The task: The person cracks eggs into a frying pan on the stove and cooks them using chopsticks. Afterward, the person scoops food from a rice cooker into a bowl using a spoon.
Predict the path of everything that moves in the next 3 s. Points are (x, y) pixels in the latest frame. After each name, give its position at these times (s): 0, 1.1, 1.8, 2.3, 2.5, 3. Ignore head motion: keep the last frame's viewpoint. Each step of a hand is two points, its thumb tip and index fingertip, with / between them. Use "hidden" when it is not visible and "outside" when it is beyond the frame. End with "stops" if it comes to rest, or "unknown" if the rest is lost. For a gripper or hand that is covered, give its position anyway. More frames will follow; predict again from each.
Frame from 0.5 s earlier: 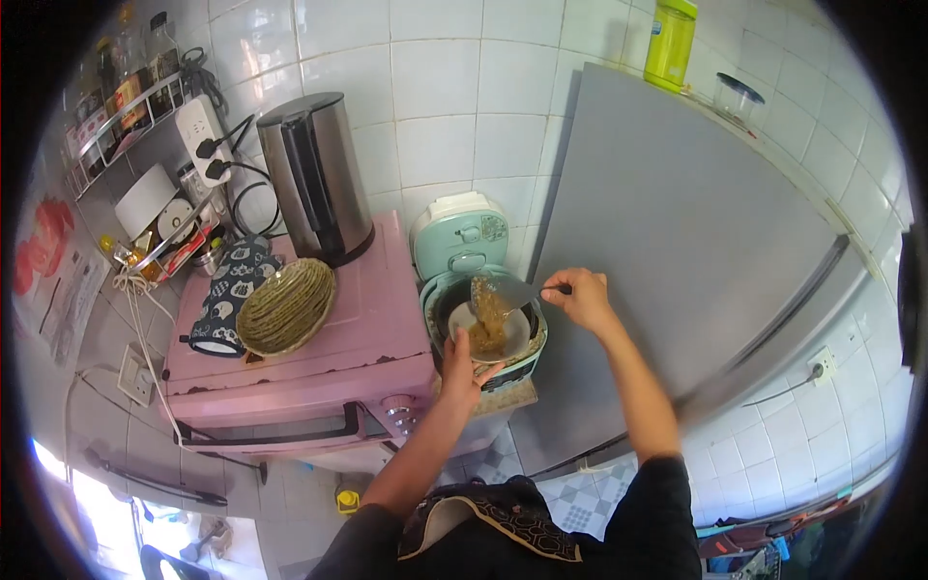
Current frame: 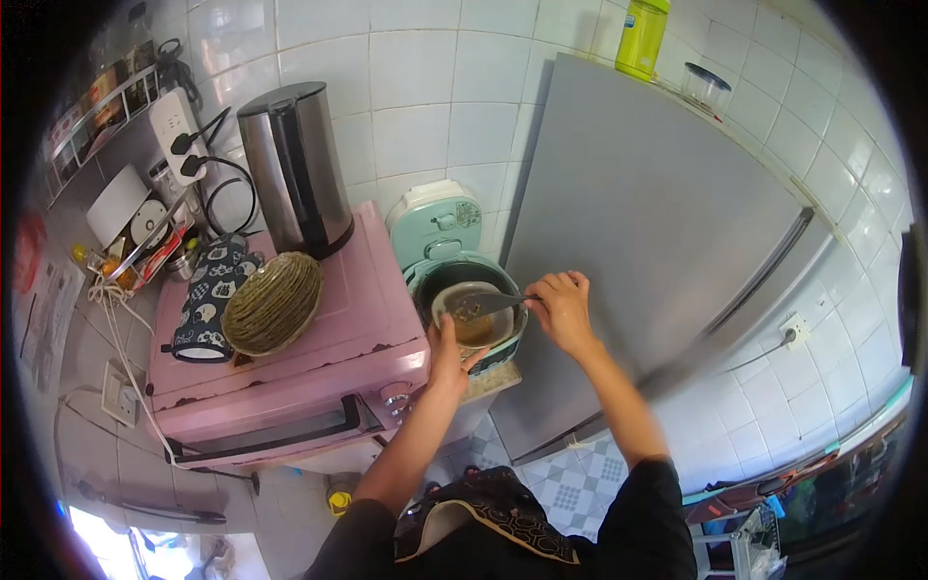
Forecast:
small white bowl: (473, 316) (477, 364) (477, 341) (468, 314) (467, 318) (476, 340)
dark gray serving spoon: (500, 302) (469, 308) (486, 282) (505, 292) (501, 272) (484, 283)
left hand: (445, 313)/(446, 314) (451, 364)/(448, 361) (452, 341)/(452, 340) (441, 315)/(443, 314) (442, 319)/(441, 318) (452, 341)/(449, 339)
right hand: (533, 299)/(535, 291) (475, 314)/(478, 306) (504, 289)/(504, 280) (539, 289)/(531, 280) (532, 273)/(526, 264) (491, 273)/(495, 271)

